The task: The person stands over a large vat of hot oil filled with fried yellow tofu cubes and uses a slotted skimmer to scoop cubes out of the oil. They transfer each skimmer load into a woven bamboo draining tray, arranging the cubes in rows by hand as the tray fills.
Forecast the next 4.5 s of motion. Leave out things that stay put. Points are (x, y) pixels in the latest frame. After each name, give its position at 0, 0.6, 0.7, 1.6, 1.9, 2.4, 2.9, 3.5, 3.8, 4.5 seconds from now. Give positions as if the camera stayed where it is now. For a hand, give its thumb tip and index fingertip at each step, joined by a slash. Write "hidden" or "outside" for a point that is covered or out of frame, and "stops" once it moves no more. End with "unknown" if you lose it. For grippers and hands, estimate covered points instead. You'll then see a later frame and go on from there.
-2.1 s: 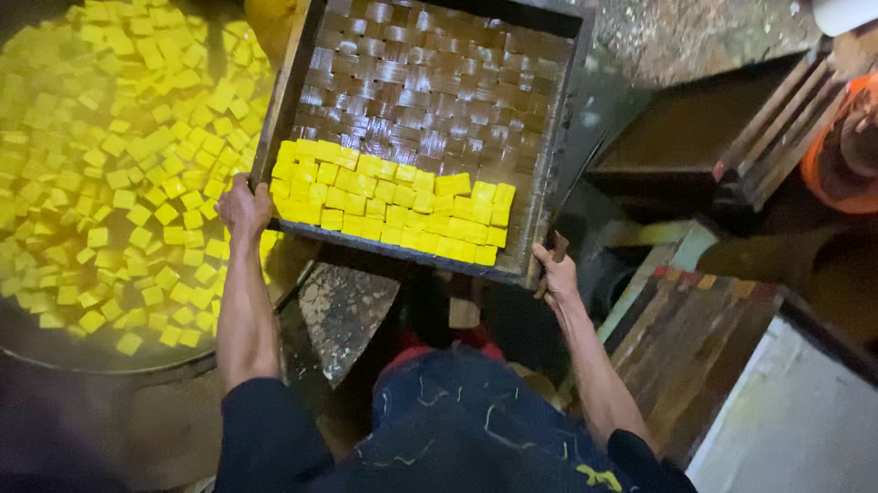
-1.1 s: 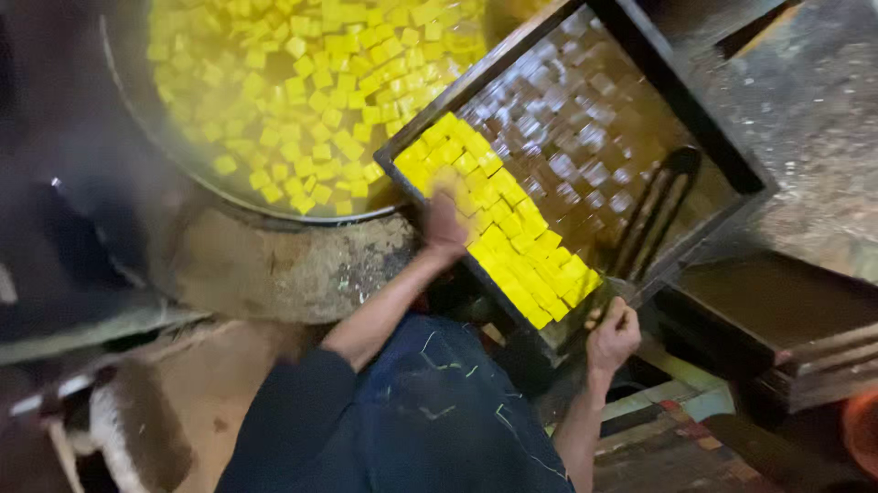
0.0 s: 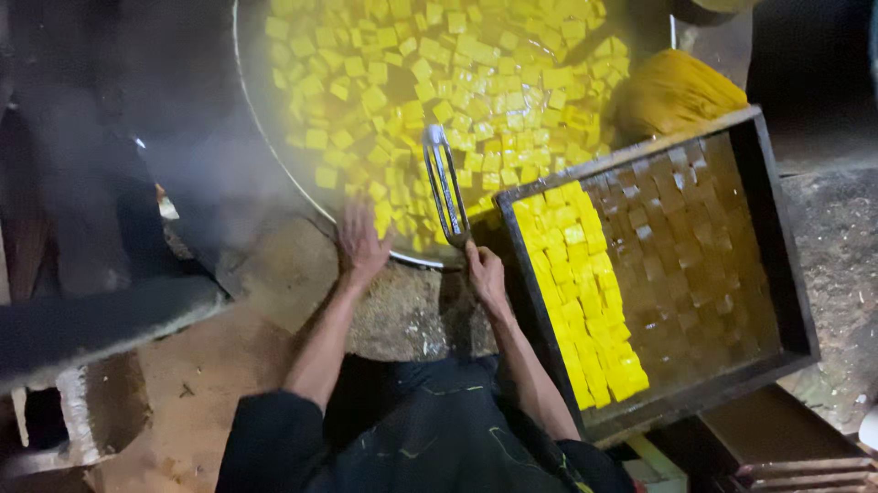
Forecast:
black slotted skimmer: (446, 192) (436, 138) (428, 122) (451, 154) (449, 116) (507, 109) (609, 252) (599, 264) (626, 195) (426, 159)
scoop of yellow tofu cubes: hidden hidden hidden (454, 154) (455, 88) (513, 85) (603, 219) (580, 228) (579, 207) (579, 207)
left hand: (396, 223)/(370, 190) (410, 252)/(384, 219) (410, 250)/(383, 218) (404, 250)/(383, 219) (399, 253)/(377, 224) (375, 240)/(354, 219) (445, 193)/(443, 171) (567, 205)/(594, 190) (512, 219)/(537, 206) (390, 234)/(374, 205)
right hand: (468, 240)/(468, 254) (440, 156)/(445, 173) (430, 136)/(440, 155) (450, 196)/(447, 215) (442, 127)/(438, 147) (499, 199)/(491, 205) (605, 303)/(611, 302) (588, 327)/(602, 328) (572, 278)/(565, 275) (426, 189)/(434, 204)

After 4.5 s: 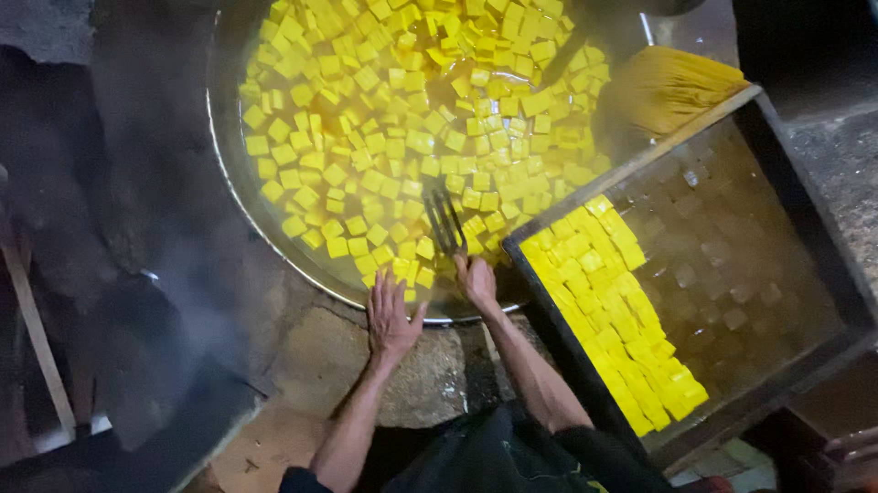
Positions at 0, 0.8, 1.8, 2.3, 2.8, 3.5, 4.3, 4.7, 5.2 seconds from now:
black slotted skimmer: (443, 219) (420, 164) (459, 141) (673, 317) (662, 325) (494, 226) (423, 178) (394, 184) (442, 199)
scoop of yellow tofu cubes: hidden (414, 144) (450, 113) (659, 292) (636, 312) (652, 309) stops
scoop of yellow tofu cubes: hidden hidden hidden hidden hidden hidden hidden (376, 155) (441, 198)
left hand: (424, 304)/(402, 279) (422, 307)/(403, 286) (403, 311)/(390, 293) (476, 294)/(473, 277) (567, 298)/(571, 285) (456, 281)/(447, 264) (431, 306)/(414, 288) stops
right hand: (450, 250)/(461, 261) (437, 213)/(436, 230) (479, 228)/(473, 235) (693, 380)/(706, 377) (677, 397)/(692, 395) (534, 311)/(528, 310) (431, 202)/(448, 208) (423, 228)/(432, 232) (455, 247)/(467, 255)

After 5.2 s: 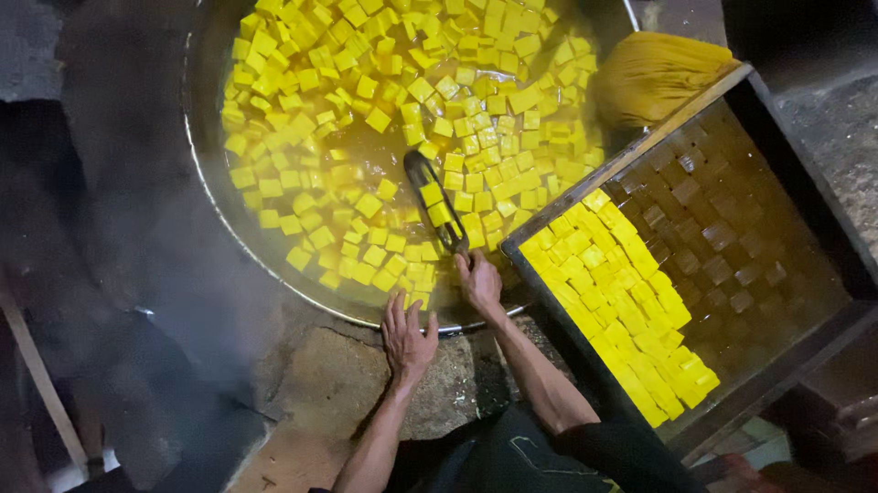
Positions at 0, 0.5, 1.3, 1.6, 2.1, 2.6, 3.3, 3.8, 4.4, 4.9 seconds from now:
black slotted skimmer: (436, 203) (416, 122) (710, 360) (739, 375) (759, 383) (804, 395) (583, 254) (473, 248) (438, 173) (465, 131)
scoop of yellow tofu cubes: (435, 203) (417, 93) (754, 373) (748, 387) (737, 390) (716, 374) (732, 371) stops
scoop of yellow tofu cubes: hidden hidden hidden hidden hidden hidden hidden hidden (419, 143) (460, 100)
left hand: (433, 317)/(417, 300) (428, 318)/(414, 303) (444, 304)/(439, 291) (560, 305)/(563, 294) (673, 330)/(704, 315) (700, 373)/(708, 360) (459, 302)/(439, 286) (463, 315)/(439, 296) (463, 323)/(442, 306) (437, 321)/(421, 307)
right hand: (454, 250)/(467, 257) (426, 169)/(437, 173) (736, 437)/(746, 435) (760, 439)/(776, 449) (769, 447)/(788, 453) (766, 464)/(758, 461) (596, 346)/(591, 337) (487, 281)/(496, 288) (450, 203)/(461, 201) (510, 232)/(504, 229)

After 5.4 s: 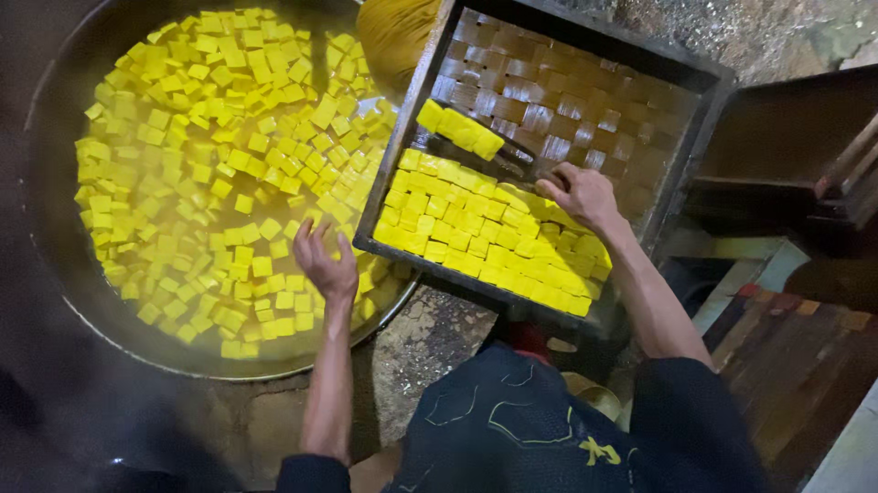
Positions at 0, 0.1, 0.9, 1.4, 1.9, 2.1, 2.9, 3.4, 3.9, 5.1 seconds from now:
black slotted skimmer: (480, 140) (485, 154) (499, 117) (307, 240) (286, 226) (276, 193) (300, 199) (250, 134) (540, 163) (502, 139)
scoop of yellow tofu cubes: (460, 129) (451, 141) (440, 144) stops
scoop of yellow tofu cubes: hidden hidden hidden hidden hidden hidden (290, 196) (237, 125) (536, 159) (513, 184)
left hand: (342, 236)/(326, 225) (358, 213)/(342, 200) (396, 215)/(391, 178) (335, 313)/(301, 308) (348, 320)/(321, 317) (347, 322)/(321, 319) (345, 327)/(323, 325) (335, 341)/(312, 335) (369, 273)/(357, 265) (484, 261)/(480, 243)
right hand: (540, 186)/(552, 178) (535, 186)/(552, 180) (538, 187)/(548, 180) (345, 261)/(364, 273) (297, 235)/(319, 242) (284, 212)/(306, 201) (318, 226)/(341, 231) (319, 204)/(327, 205) (598, 210)/(611, 202) (536, 231)/(535, 228)

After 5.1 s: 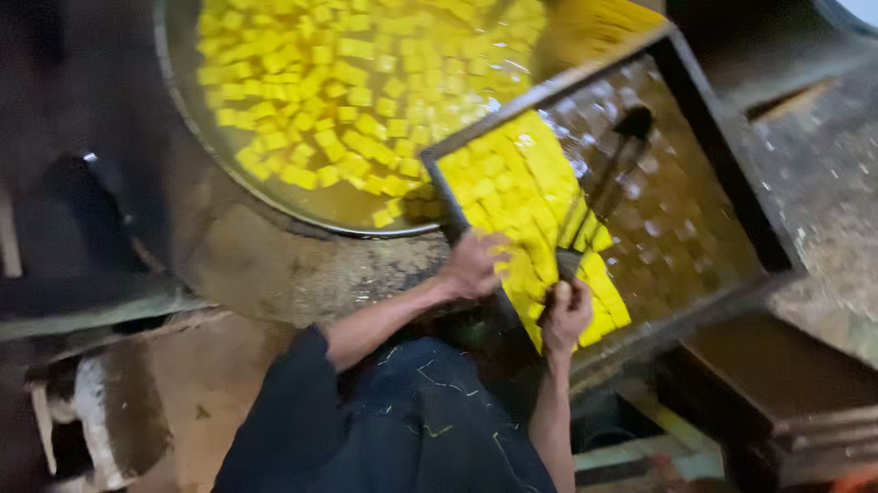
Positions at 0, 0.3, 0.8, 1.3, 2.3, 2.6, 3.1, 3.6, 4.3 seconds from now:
black slotted skimmer: (599, 192) (389, 146) (368, 123) (385, 119) (487, 147) (613, 292) (626, 297) (663, 382) (649, 389)
scoop of yellow tofu cubes: hidden hidden hidden (386, 109) (483, 136) (616, 286) (597, 299) (585, 287) (600, 298)
left hand: (501, 271)/(510, 254) (354, 210)/(334, 192) (362, 231)/(343, 213) (364, 236)/(346, 222) (328, 236)/(313, 216) (363, 215)/(356, 199) (544, 267)/(548, 250) (592, 322)/(621, 322) (592, 313)/(611, 293)
right hand: (562, 282)/(561, 279) (411, 197)/(416, 212) (366, 134)/(370, 159) (392, 170)/(404, 179) (504, 238)/(508, 236) (625, 370)/(638, 372) (629, 367)/(647, 375) (616, 444)/(612, 442) (601, 445)/(597, 443)

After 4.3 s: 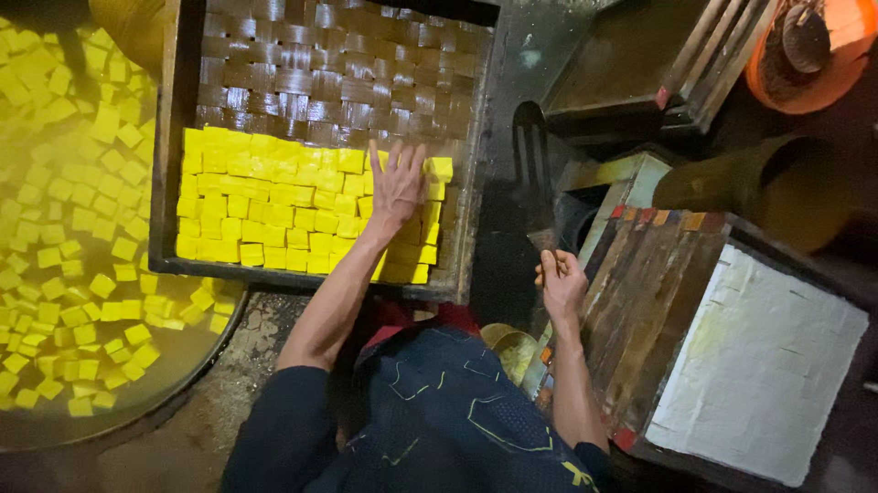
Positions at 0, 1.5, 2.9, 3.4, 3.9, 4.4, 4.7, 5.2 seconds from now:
black slotted skimmer: (534, 175) (99, 249) outside (297, 110) (309, 127) (383, 67) (246, 101) (166, 267)
scoop of yellow tofu cubes: (409, 166) (385, 164) (385, 164) hidden hidden hidden hidden hidden
scoop of yellow tofu cubes: hidden (41, 239) outside (271, 107) (252, 125) (264, 123) (244, 106) (244, 106)
left hand: (432, 177)/(424, 147) (238, 328)/(223, 325) (227, 341)/(219, 341) (150, 307)/(144, 302) (191, 194)/(178, 187) (328, 134)/(293, 94) (254, 236)/(224, 219) (206, 324)/(174, 328)
right hand: (546, 253)/(546, 254) (122, 265)/(153, 277) (108, 287)/(124, 282) (368, 148)/(385, 139) (365, 159)/(377, 149) (420, 159)/(434, 153) (331, 178)/(335, 177) (209, 281)/(242, 274)

